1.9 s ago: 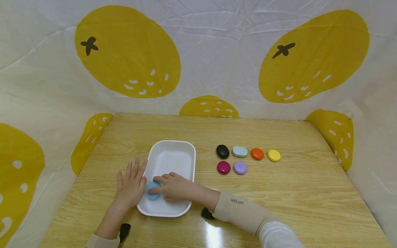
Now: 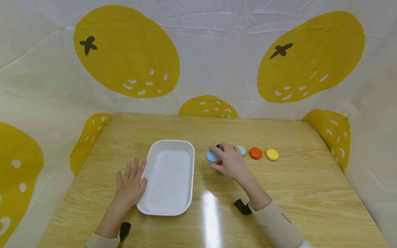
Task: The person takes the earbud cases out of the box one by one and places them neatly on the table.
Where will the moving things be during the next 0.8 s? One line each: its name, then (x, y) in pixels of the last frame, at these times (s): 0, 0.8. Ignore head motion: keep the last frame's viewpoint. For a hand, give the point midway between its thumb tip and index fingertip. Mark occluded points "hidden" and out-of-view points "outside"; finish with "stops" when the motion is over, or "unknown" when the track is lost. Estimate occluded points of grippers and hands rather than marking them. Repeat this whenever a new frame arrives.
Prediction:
light blue oval earbud case: (213, 156) (255, 166)
right hand: (209, 158) (251, 165)

